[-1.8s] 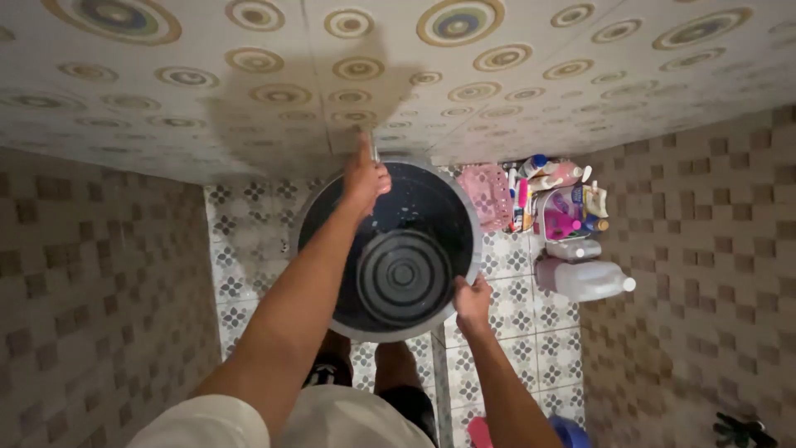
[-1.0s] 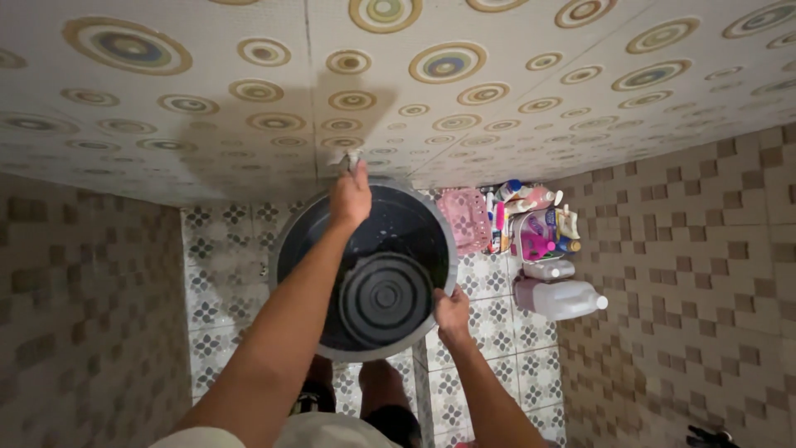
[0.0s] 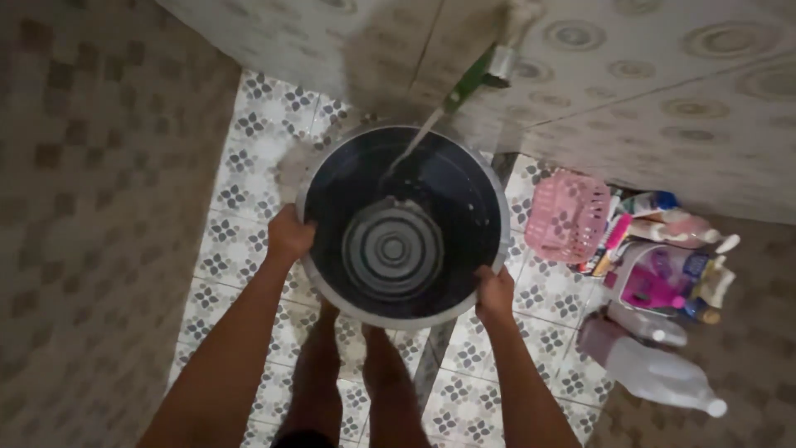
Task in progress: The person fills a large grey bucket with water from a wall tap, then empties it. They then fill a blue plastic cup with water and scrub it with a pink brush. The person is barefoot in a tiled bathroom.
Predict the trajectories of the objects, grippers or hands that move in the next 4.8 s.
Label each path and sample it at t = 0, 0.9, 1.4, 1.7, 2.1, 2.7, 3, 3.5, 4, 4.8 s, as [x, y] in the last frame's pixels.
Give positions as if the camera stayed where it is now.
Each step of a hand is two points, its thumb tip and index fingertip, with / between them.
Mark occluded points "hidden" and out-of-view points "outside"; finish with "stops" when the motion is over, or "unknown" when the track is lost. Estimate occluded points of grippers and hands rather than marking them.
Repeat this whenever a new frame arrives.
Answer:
large grey bucket: [403, 225] [392, 257] [388, 255] [384, 251] [380, 230] [378, 250] [378, 247] [375, 246] [376, 254] [378, 256]
left hand: [314, 220]/[300, 217] [302, 202]/[289, 204] [302, 210]/[289, 207] [298, 222]/[289, 228] [309, 249]/[304, 261] [308, 275]/[299, 280] [304, 239]/[287, 234] [300, 264]/[283, 257] [293, 258]/[286, 252] [319, 282]/[298, 280]
right hand: [478, 271]/[480, 262] [474, 298]/[476, 286] [474, 287]/[476, 281] [473, 263]/[478, 261] [461, 268]/[461, 266] [451, 279]/[470, 272] [456, 276]/[476, 265] [430, 293]/[459, 288] [452, 295]/[462, 293] [429, 293]/[465, 295]

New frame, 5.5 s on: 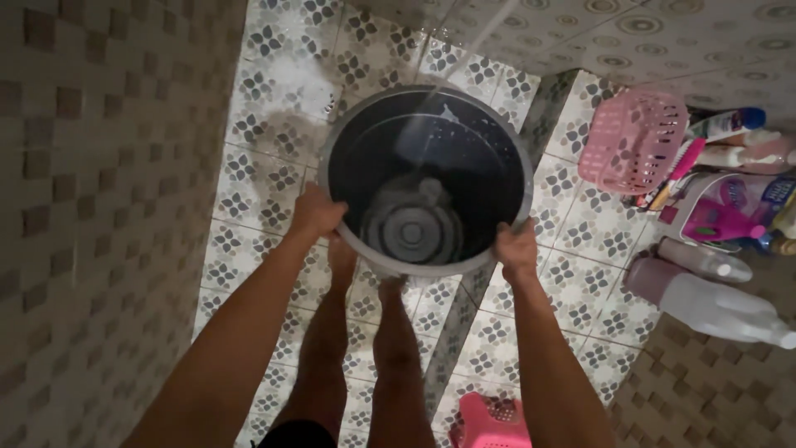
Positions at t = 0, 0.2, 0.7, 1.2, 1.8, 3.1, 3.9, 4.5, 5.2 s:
large grey bucket: [425, 183] [420, 182] [432, 182] [440, 191] [424, 175] [457, 177] [469, 173] [451, 171] [450, 173]
left hand: [352, 209]/[324, 195] [363, 218]/[324, 194] [371, 227]/[335, 216] [345, 187]/[336, 177] [353, 199]/[340, 198] [367, 174]/[361, 174] [404, 196]/[380, 184] [403, 207]/[367, 195] [368, 169]/[363, 168]
right hand: [504, 224]/[516, 222] [504, 224]/[515, 221] [487, 234]/[514, 236] [514, 242]/[530, 237] [496, 225]/[521, 216] [532, 233]/[558, 217] [535, 227]/[565, 221] [482, 221]/[513, 235] [514, 225]/[532, 237]

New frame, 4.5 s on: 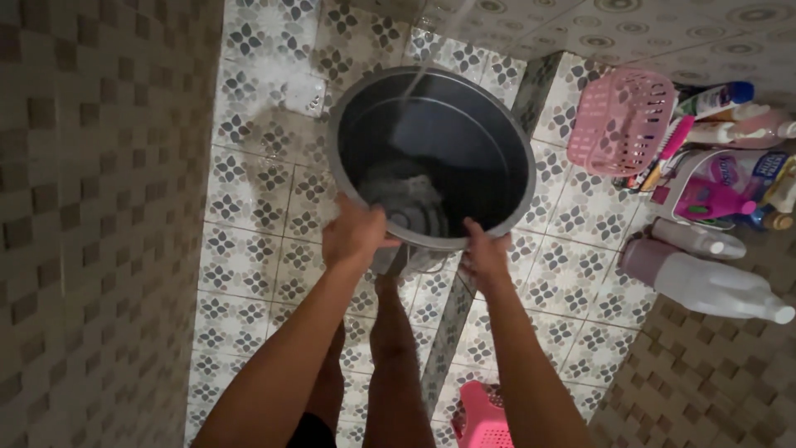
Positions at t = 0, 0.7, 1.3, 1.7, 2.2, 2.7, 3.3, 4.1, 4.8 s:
large grey bucket: [432, 165] [431, 168] [428, 182] [422, 183] [421, 178] [432, 179] [428, 178] [428, 180] [418, 175]
left hand: [381, 205]/[346, 194] [348, 168]/[343, 167] [355, 202]/[346, 206] [375, 231]/[377, 234] [340, 181]/[325, 188] [355, 197]/[351, 208] [375, 215]/[366, 222] [355, 189]/[347, 204] [357, 197]/[348, 223]
right hand: [466, 214]/[499, 226] [498, 217]/[518, 228] [508, 219]/[519, 216] [479, 227]/[512, 223] [492, 213]/[516, 208] [495, 219]/[530, 211] [483, 231]/[522, 225] [491, 222]/[532, 215] [485, 212]/[521, 200]

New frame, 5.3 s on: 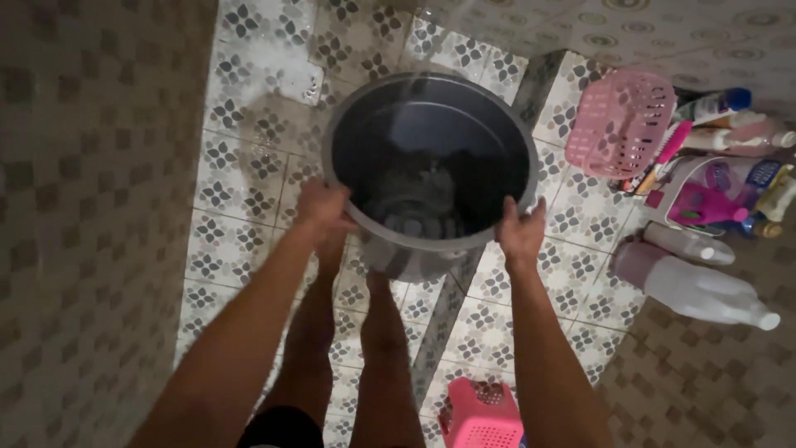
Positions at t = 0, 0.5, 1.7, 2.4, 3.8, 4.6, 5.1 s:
large grey bucket: [429, 172] [421, 173] [434, 184] [426, 168] [444, 173] [371, 122] [417, 105]
left hand: [360, 192]/[348, 193] [383, 215]/[359, 224] [366, 209]/[357, 213] [366, 178]/[365, 193] outside [413, 9]/[412, 12] [400, 26]/[394, 21]
right hand: [510, 201]/[540, 200] [493, 219]/[522, 207] [495, 231]/[532, 231] [483, 216]/[489, 226] [504, 219]/[508, 225] [407, 104]/[411, 114] [475, 112]/[479, 117]

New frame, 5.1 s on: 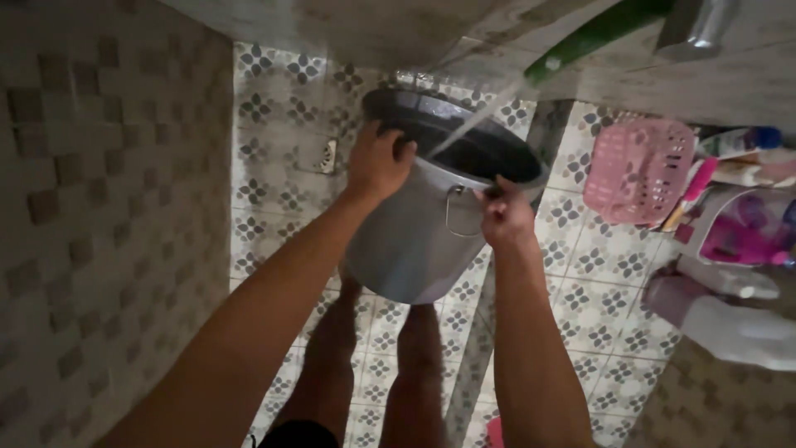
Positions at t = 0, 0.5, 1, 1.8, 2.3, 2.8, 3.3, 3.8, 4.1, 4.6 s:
large grey bucket: [435, 195] [452, 198] [455, 196] [433, 181] [426, 185] [433, 191] [439, 236] [399, 280] [346, 299] [327, 296]
left hand: [412, 143]/[406, 134] [476, 130]/[463, 125] [457, 117]/[461, 121] [500, 72]/[498, 64] [467, 161]/[454, 149] [425, 134]/[405, 137] [371, 198]/[363, 193] [300, 279]/[279, 301] [265, 292]/[252, 319] [234, 289]/[212, 307]
right hand: [493, 185]/[497, 189] [527, 192]/[522, 199] [491, 142]/[483, 141] [488, 100]/[480, 88] [474, 158]/[492, 139] [456, 197]/[476, 189] [428, 288]/[445, 285] [429, 336]/[450, 351] [421, 317]/[432, 337] [436, 290]/[439, 308]

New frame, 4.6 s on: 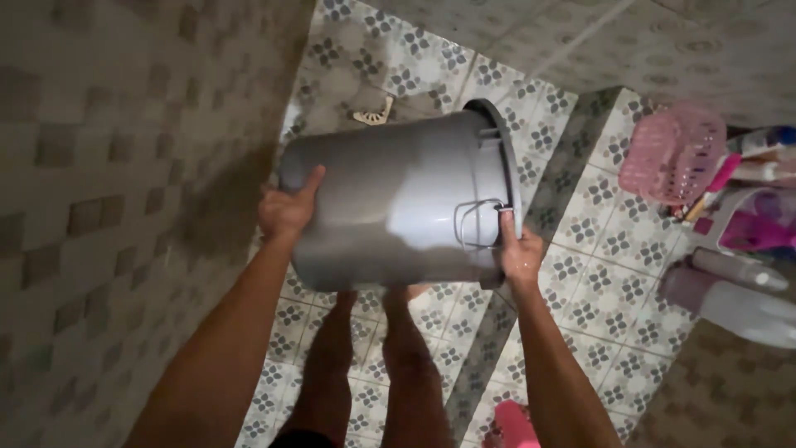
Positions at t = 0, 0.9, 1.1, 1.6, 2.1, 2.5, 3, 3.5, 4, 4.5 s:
large grey bucket: [400, 202] [399, 199] [410, 202] [425, 208] [519, 162] [522, 126] [561, 144] [480, 146] [529, 105] [545, 159]
left hand: [321, 168]/[280, 199] [346, 139]/[299, 149] [355, 139]/[304, 149] [355, 180]/[324, 193] [439, 188]/[422, 169] [467, 161]/[437, 143] [491, 163]/[462, 139] [408, 159]/[373, 123] [453, 125]/[421, 95] [474, 166]/[440, 124]
right hand: [505, 212]/[500, 236] [516, 223]/[505, 236] [523, 227]/[509, 242] [507, 239]/[504, 265] [468, 251]/[491, 252] [559, 207]/[578, 220] [570, 237]/[570, 241] [507, 238]/[508, 235] [547, 212]/[544, 214] [565, 242]/[564, 246]

